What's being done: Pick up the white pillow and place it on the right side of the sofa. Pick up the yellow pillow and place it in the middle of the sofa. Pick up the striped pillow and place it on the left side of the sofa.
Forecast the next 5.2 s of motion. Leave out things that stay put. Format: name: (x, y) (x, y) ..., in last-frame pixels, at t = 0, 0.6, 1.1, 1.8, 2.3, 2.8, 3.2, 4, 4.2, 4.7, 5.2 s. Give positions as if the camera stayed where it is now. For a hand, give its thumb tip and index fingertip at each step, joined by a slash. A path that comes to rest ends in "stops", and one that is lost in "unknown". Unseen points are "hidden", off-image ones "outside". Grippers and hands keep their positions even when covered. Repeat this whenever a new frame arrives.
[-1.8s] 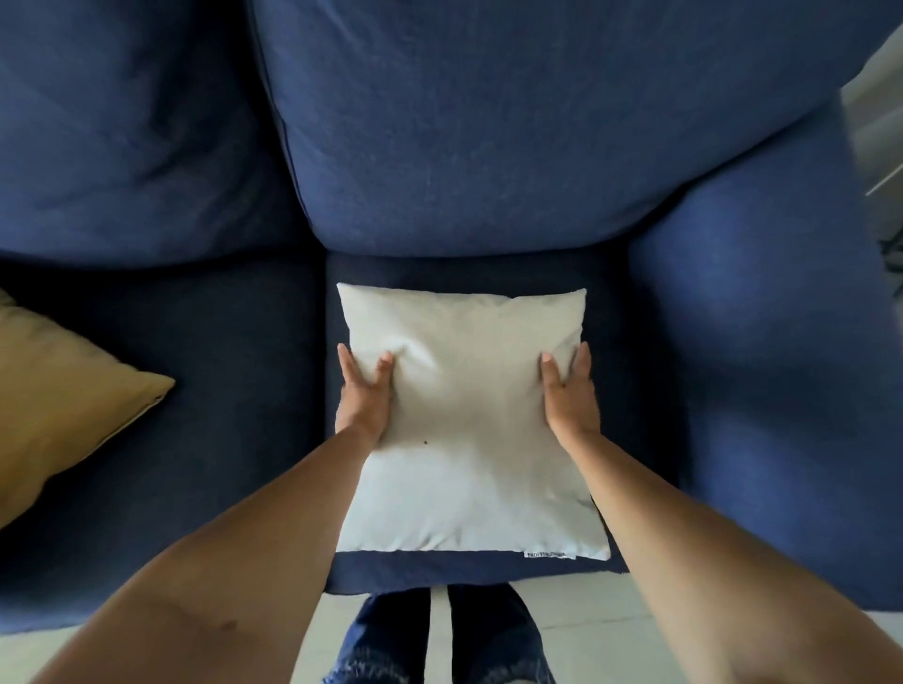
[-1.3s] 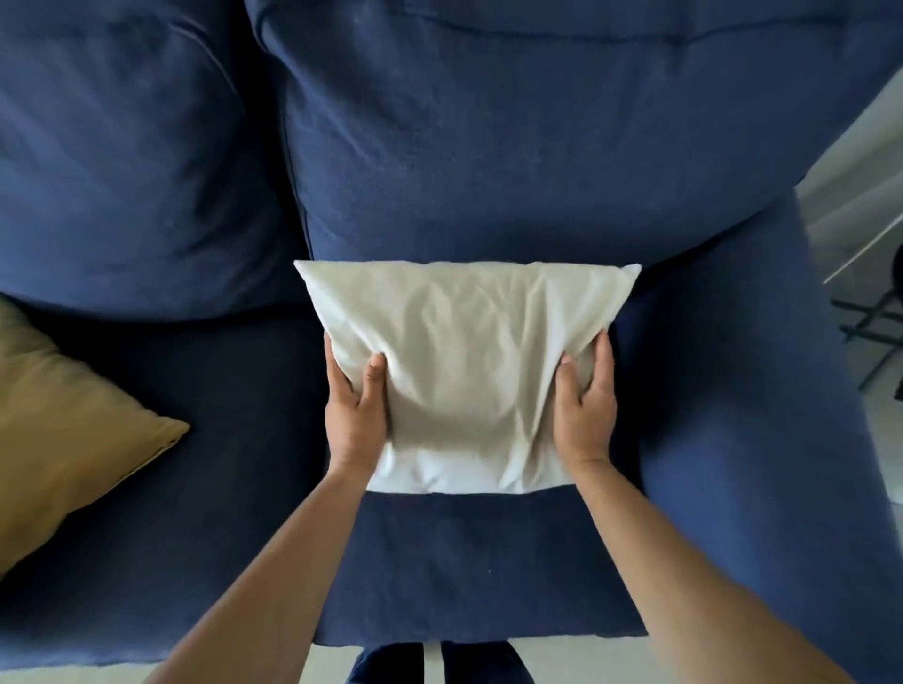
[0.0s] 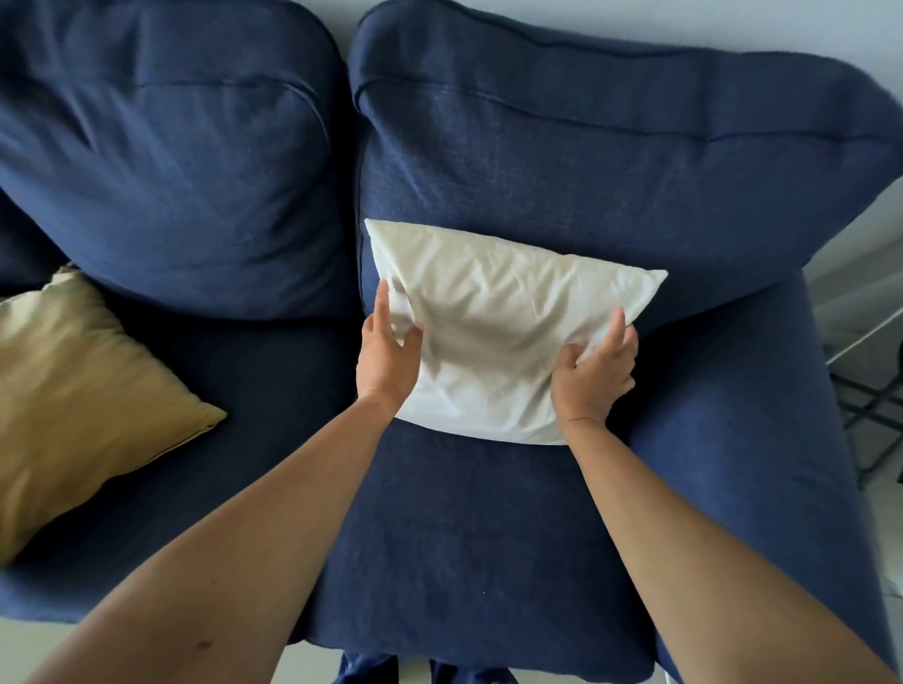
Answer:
white pillow: (505, 336) (532, 344) (532, 344) (532, 344) (532, 344) (532, 344) (532, 344) (532, 344) hidden hidden hidden
yellow pillow: (78, 402) (78, 402) (78, 402) (102, 427) (18, 418) (77, 259) (175, 282) (35, 280) stops
left hand: (415, 325)/(381, 280) (97, 416)/(101, 382) outside outside outside outside outside outside outside outside outside
right hand: (574, 348)/(616, 314) (248, 380)/(248, 353) outside/(19, 377) (25, 333)/(114, 312) outside/(20, 326) (19, 277)/(94, 253) (170, 303)/(231, 283) outside outside outside outside

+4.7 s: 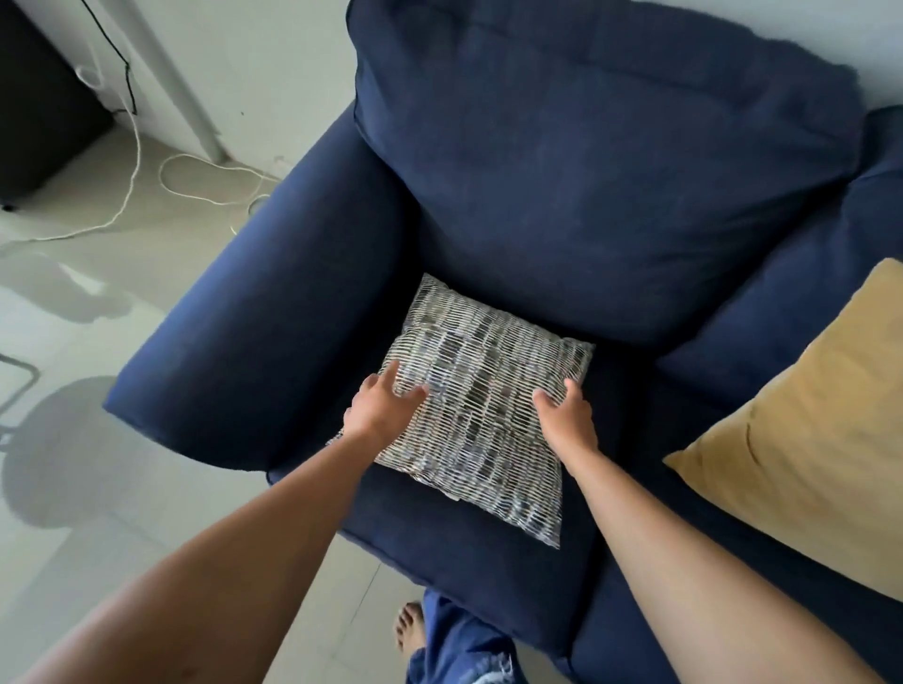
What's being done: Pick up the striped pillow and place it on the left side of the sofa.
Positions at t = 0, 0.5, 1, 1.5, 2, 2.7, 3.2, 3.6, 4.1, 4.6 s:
black and white striped pillow: (473, 406) (473, 401) (508, 323) (533, 281) (530, 278) (529, 254) (533, 249) (537, 255) (527, 254) (523, 256)
left hand: (427, 382)/(394, 357) (443, 336)/(399, 318) (449, 302)/(411, 259) (465, 268)/(452, 216) (483, 186)/(455, 155) (453, 139)/(448, 136) (449, 122)/(445, 122) (525, 238)/(542, 192) (471, 148)/(486, 107) (455, 131)/(461, 131)
right hand: (539, 388)/(568, 379) (529, 360)/(572, 365) (569, 314)/(625, 296) (585, 298)/(647, 270) (648, 244)/(694, 243) (667, 225)/(675, 234) (690, 218)/(692, 221) (560, 225)/(576, 184) (631, 228)/(664, 193) (649, 237)/(655, 217)

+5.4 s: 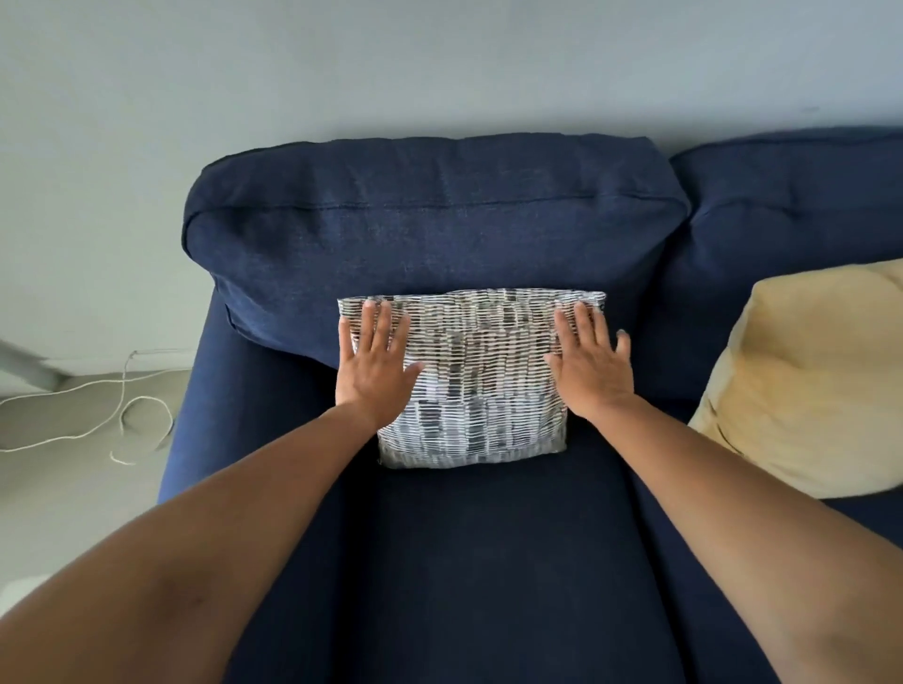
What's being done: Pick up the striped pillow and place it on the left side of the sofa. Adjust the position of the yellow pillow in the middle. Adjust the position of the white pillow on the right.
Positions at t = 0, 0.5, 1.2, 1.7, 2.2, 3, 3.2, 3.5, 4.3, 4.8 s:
yellow pillow: (815, 378) (815, 378) (794, 378) (814, 364) stops
left hand: (418, 357)/(399, 309) (604, 340)/(596, 306) (785, 300)/(749, 311) (809, 268)/(835, 278) outside/(899, 235) (880, 307)/(853, 265) (849, 286)/(810, 250) outside outside outside
right hand: (551, 350)/(563, 308) (769, 336)/(768, 316) outside outside outside outside outside outside outside outside

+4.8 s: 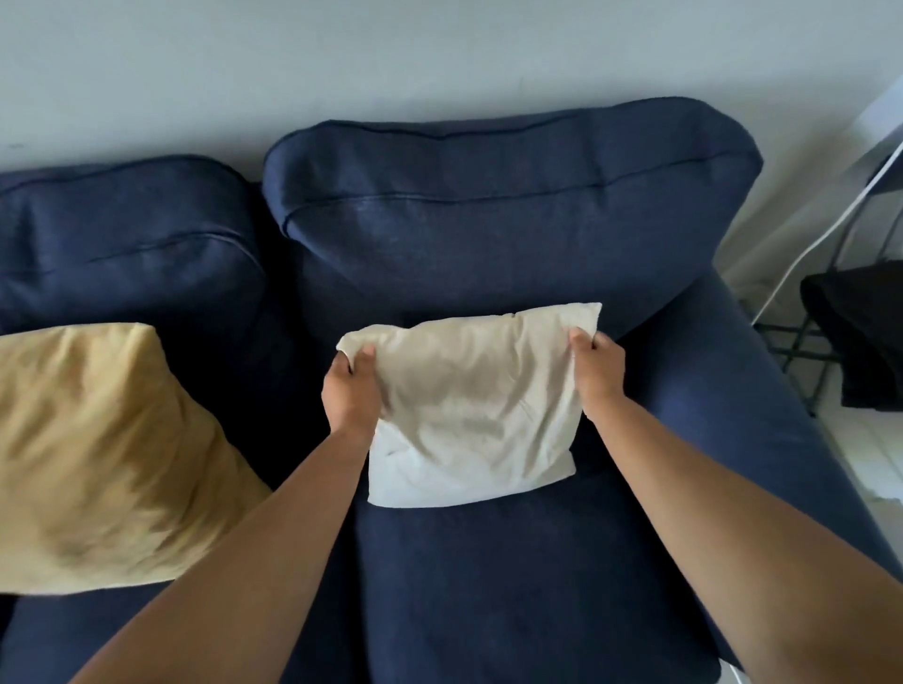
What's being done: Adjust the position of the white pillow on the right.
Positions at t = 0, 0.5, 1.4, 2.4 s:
white pillow: (473, 406) (479, 382) (483, 387) (480, 396)
left hand: (364, 345)/(368, 369) (356, 331)/(370, 370) (465, 388)/(453, 343) (379, 375)/(345, 332)
right hand: (576, 333)/(571, 350) (597, 314)/(599, 343) (490, 362)/(490, 320) (580, 332)/(605, 297)

